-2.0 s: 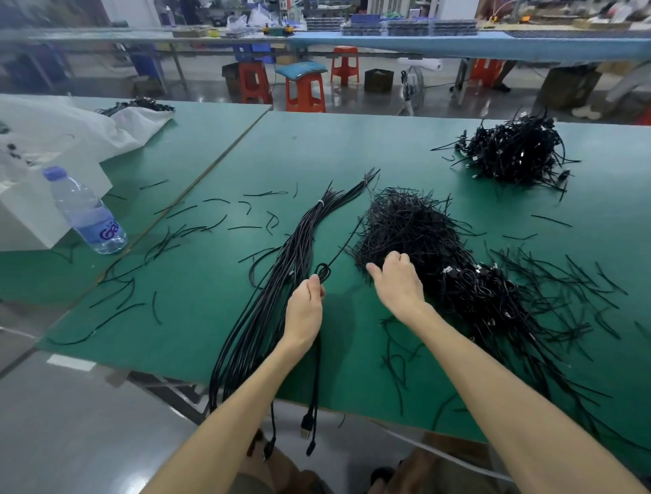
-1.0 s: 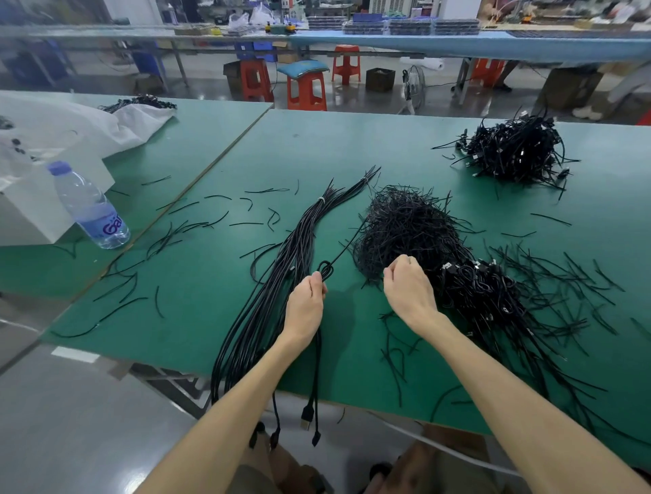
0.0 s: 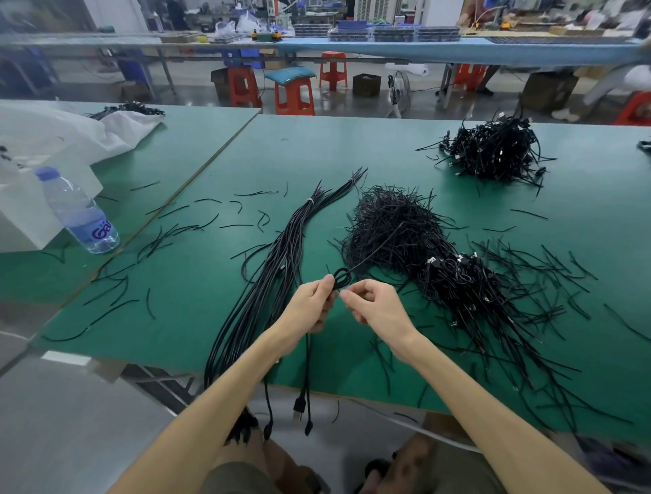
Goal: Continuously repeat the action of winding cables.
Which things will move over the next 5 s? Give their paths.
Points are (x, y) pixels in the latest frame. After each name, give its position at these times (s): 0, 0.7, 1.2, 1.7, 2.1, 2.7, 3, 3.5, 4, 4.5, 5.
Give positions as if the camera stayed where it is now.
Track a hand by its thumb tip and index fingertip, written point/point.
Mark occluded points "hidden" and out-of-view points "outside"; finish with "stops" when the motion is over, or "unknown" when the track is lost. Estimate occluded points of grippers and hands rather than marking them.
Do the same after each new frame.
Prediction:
black USB cable: (341, 278) (344, 294) (343, 297) (341, 308) (339, 306) (351, 300) (337, 305) (345, 293) (335, 315) (330, 315) (383, 286)
black twist tie: (339, 290) (343, 303) (345, 304) (349, 302) (346, 301) (358, 300) (346, 301) (351, 296) (346, 303) (341, 309) hidden
left hand: (331, 275)/(330, 301) (342, 287)/(335, 311) (341, 291)/(333, 316) (345, 293)/(348, 326) (337, 290)/(344, 280) (359, 310)/(351, 299) (346, 278)/(332, 322) (337, 307)/(349, 280) (342, 294)/(325, 322) (343, 291)/(338, 321) (354, 287)/(349, 299)
right hand: (340, 293)/(345, 294) (344, 304)/(347, 306) (349, 304)/(348, 308) (355, 304)/(360, 317) (354, 298)/(359, 312) (371, 309)/(366, 310) (365, 306)/(357, 310) (363, 297)/(362, 307) (360, 307)/(359, 315) (345, 310)/(355, 312) (400, 298)/(399, 285)

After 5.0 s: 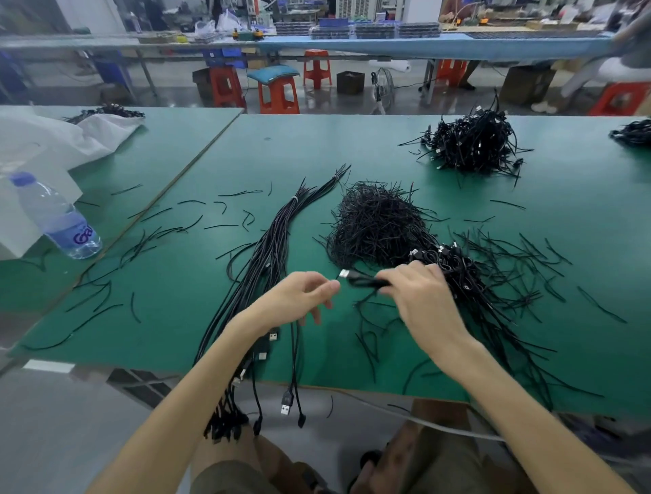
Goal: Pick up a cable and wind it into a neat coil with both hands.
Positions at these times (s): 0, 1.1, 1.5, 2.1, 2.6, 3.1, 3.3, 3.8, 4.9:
black USB cable: hidden (312, 268) (313, 301) (325, 269) (302, 307) (345, 325) (343, 317) (326, 295) (322, 297)
left hand: (337, 283)/(334, 294) (322, 285)/(321, 298) (311, 292)/(310, 310) (273, 261)/(291, 252) (254, 246)/(274, 252) (349, 343)/(355, 363) (354, 318)/(367, 328) (334, 284)/(356, 289) (319, 277)/(349, 278)
right hand: (383, 292)/(381, 279) (333, 313)/(315, 268) (314, 307)/(314, 304) (353, 290)/(344, 309) (337, 346)/(340, 367) (362, 305)/(377, 340) (355, 296)/(367, 332) (337, 307)/(338, 328) (331, 306)/(332, 334)

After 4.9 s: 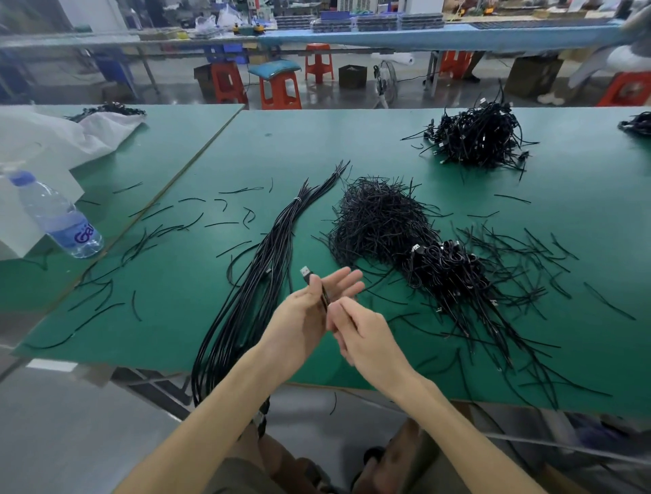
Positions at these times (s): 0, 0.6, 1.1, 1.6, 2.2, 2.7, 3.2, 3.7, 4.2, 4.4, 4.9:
black USB cable: (322, 295) (343, 307) (333, 313) (313, 314) (324, 316) (336, 330) (337, 331) (338, 329) (341, 332) (339, 336) (331, 339)
left hand: (319, 276)/(350, 276) (340, 302)/(340, 338) (334, 320)/(333, 333) (298, 287)/(324, 282) (308, 290)/(326, 306) (322, 305)/(338, 316) (327, 306)/(340, 326) (339, 313)/(348, 333) (335, 321)/(347, 336) (327, 327)/(336, 332) (321, 332)/(328, 336)
right hand: (331, 305)/(333, 333) (334, 317)/(351, 321) (345, 294)/(344, 315) (328, 318)/(319, 336) (315, 340)/(321, 297) (322, 337)/(324, 312) (318, 340)/(323, 315) (318, 344)/(318, 310) (325, 341)/(324, 309) (325, 349)/(325, 319) (323, 352)/(321, 334)

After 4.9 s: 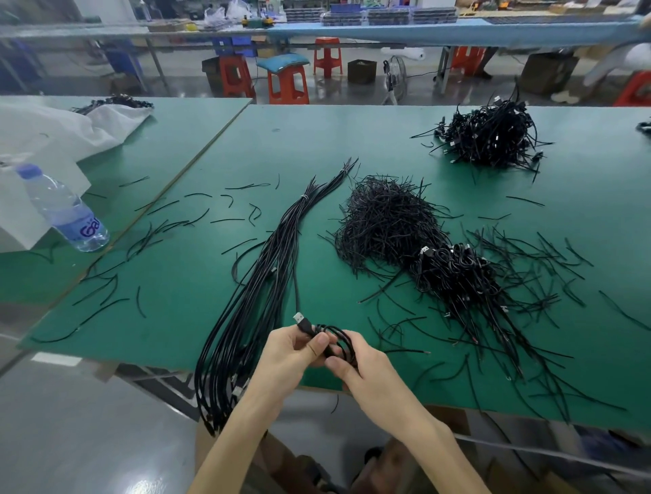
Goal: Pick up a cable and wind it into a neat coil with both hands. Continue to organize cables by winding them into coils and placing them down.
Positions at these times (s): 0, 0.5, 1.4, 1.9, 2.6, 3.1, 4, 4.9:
black USB cable: (336, 342) (327, 351) (330, 358) (337, 362) (317, 304) (325, 313) (338, 315) (342, 316)
black twist tie: hidden hidden hidden hidden hidden (375, 330) (337, 334) (337, 326)
left hand: (326, 335)/(332, 339) (322, 344)/(315, 342) (326, 342)/(332, 342) (333, 353)/(316, 372) (307, 308)/(315, 331) (315, 316)/(324, 340) (326, 315)/(329, 341) (330, 317)/(329, 343)
right hand: (328, 355)/(326, 337) (330, 363)/(342, 374) (331, 370)/(341, 377) (336, 367)/(345, 374) (373, 334)/(385, 329) (382, 324)/(385, 324) (339, 341)/(352, 335) (341, 329)/(354, 339)

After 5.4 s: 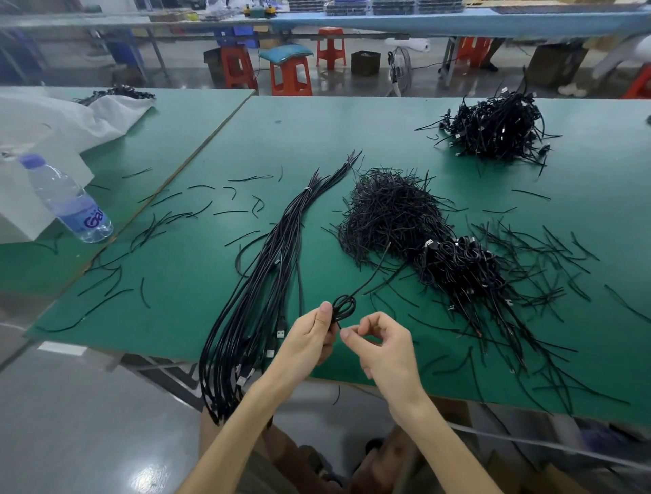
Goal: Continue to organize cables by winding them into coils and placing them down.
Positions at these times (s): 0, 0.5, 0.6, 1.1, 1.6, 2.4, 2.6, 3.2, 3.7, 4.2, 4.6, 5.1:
black USB cable: (342, 308) (347, 312) (349, 315) (351, 323) (347, 322) (334, 320) (344, 317) (339, 324) (338, 339) (338, 324) stops
left hand: (328, 303)/(331, 332) (336, 308)/(340, 338) (338, 309)/(358, 327) (337, 313)/(338, 343) (334, 311)/(338, 351) (323, 328)/(328, 334) (339, 323)/(333, 326) (336, 333)/(340, 315) (326, 318)/(338, 323) (334, 335)/(340, 317) (323, 317)/(326, 329) (335, 342)/(341, 316)
right hand: (344, 330)/(362, 337) (335, 323)/(339, 304) (331, 328)/(332, 313) (343, 336)/(350, 337) (343, 332)/(346, 355) (344, 321)/(345, 351) (344, 322)/(345, 352) (345, 327)/(345, 354) (343, 325)/(347, 350) (342, 329)/(345, 353) stops

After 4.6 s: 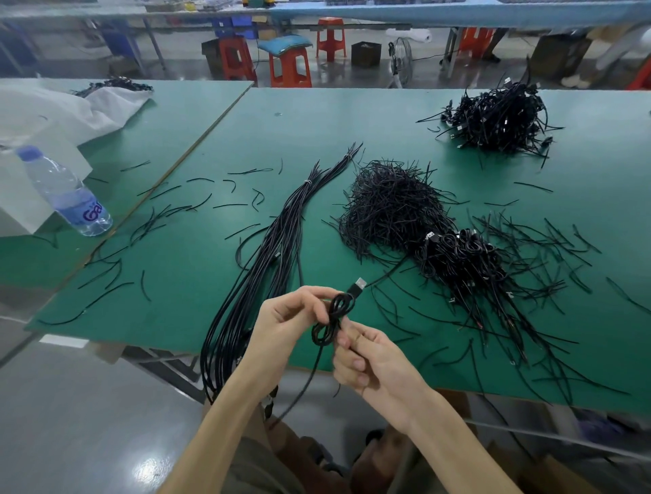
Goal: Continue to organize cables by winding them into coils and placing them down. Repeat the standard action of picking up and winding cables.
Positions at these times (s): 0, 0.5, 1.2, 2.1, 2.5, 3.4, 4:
black USB cable: (333, 318) (337, 318) (338, 334) (347, 310) (447, 247) (461, 254) (451, 258)
black USB cable: hidden hidden hidden hidden hidden (301, 303) (361, 316)
left hand: (323, 309)/(327, 321) (335, 333)/(342, 308) (327, 315)/(342, 321) (351, 313)/(352, 306) (300, 300)/(282, 294) (299, 294)/(297, 297) (359, 325)/(355, 324)
right hand: (339, 322)/(344, 348) (341, 323)/(344, 350) (347, 322)/(346, 345) (343, 327)/(347, 320) (443, 252)/(454, 244) (456, 264)/(466, 251) (350, 319)/(349, 326)

